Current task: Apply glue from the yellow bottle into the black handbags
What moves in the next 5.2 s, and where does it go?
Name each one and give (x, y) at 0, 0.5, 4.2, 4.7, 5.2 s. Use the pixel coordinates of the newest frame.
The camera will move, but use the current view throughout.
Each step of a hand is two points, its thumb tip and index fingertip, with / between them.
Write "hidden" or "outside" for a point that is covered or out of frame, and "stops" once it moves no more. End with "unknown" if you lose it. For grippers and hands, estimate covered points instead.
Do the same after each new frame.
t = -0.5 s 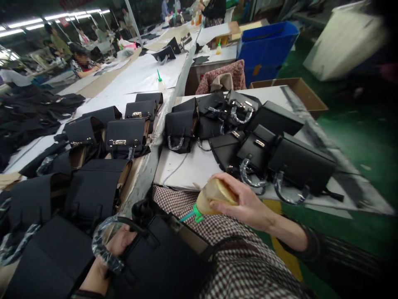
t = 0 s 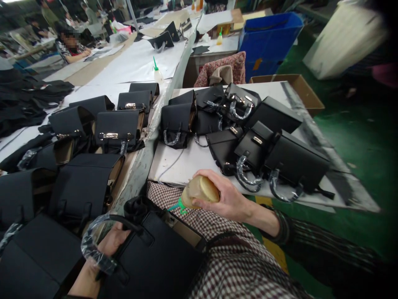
yellow glue bottle with green nozzle: (198, 193) (201, 195) (226, 202) (230, 192) (205, 193)
right hand: (193, 203)/(195, 178) (196, 204)/(197, 181) (221, 204)/(222, 194) (227, 192)/(227, 183) (200, 198)/(203, 184)

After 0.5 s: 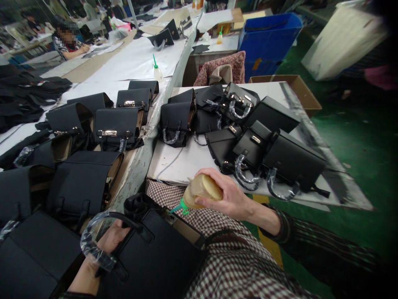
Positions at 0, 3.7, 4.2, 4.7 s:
yellow glue bottle with green nozzle: (200, 192) (224, 199) (228, 190) (204, 191)
right hand: (195, 201)/(196, 178) (219, 201)/(220, 192) (225, 189)/(226, 181) (199, 196)/(202, 182)

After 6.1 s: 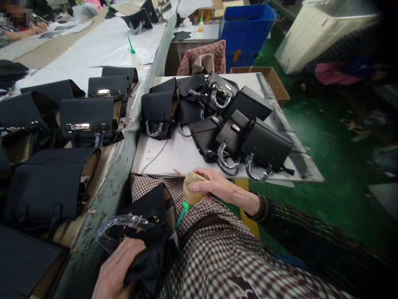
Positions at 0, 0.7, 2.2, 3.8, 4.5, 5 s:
yellow glue bottle with green nozzle: (194, 189) (200, 196) (202, 199) (240, 170) (263, 169) (293, 183)
black handbag with wrapped handles: (148, 237) (149, 239) (149, 239) hidden (156, 141) (156, 141)
right hand: (189, 187)/(190, 183) (194, 195)/(196, 189) (196, 201)/(196, 192) (245, 162)/(236, 167) (275, 162)/(256, 168) (301, 175)/(281, 178)

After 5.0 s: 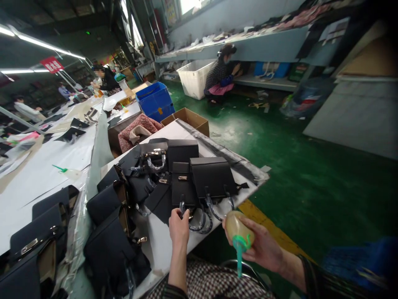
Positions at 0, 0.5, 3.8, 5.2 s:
yellow glue bottle with green nozzle: (238, 231) (221, 212) outside outside
left hand: (186, 209)/(182, 211) (178, 204)/(178, 207) unknown
right hand: (237, 219)/(229, 229) (225, 204)/(217, 210) outside outside

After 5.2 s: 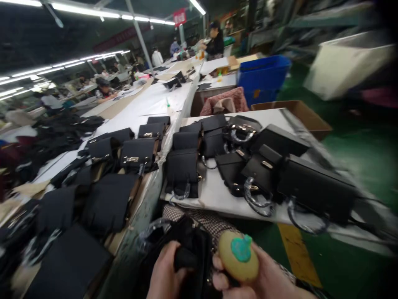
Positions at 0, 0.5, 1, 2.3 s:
yellow glue bottle with green nozzle: (239, 257) hidden hidden (192, 233)
black handbag with wrapped handles: (180, 262) (185, 238) outside (191, 275)
left hand: (182, 262)/(184, 247) (181, 244)/(182, 243) (134, 252)/(134, 239) (189, 266)/(187, 230)
right hand: (240, 244)/(227, 270) (129, 293)/outside unknown

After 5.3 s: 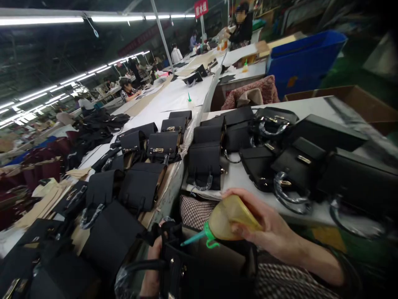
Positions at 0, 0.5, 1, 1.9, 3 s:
yellow glue bottle with green nozzle: (230, 220) (225, 229) (227, 219) (243, 204) (229, 199)
black handbag with wrapped handles: hidden hidden (202, 271) (193, 261) (195, 255)
right hand: (230, 224)/(224, 196) (226, 245)/(221, 205) (226, 232)/(224, 197) (240, 208)/(237, 190) (226, 210)/(222, 188)

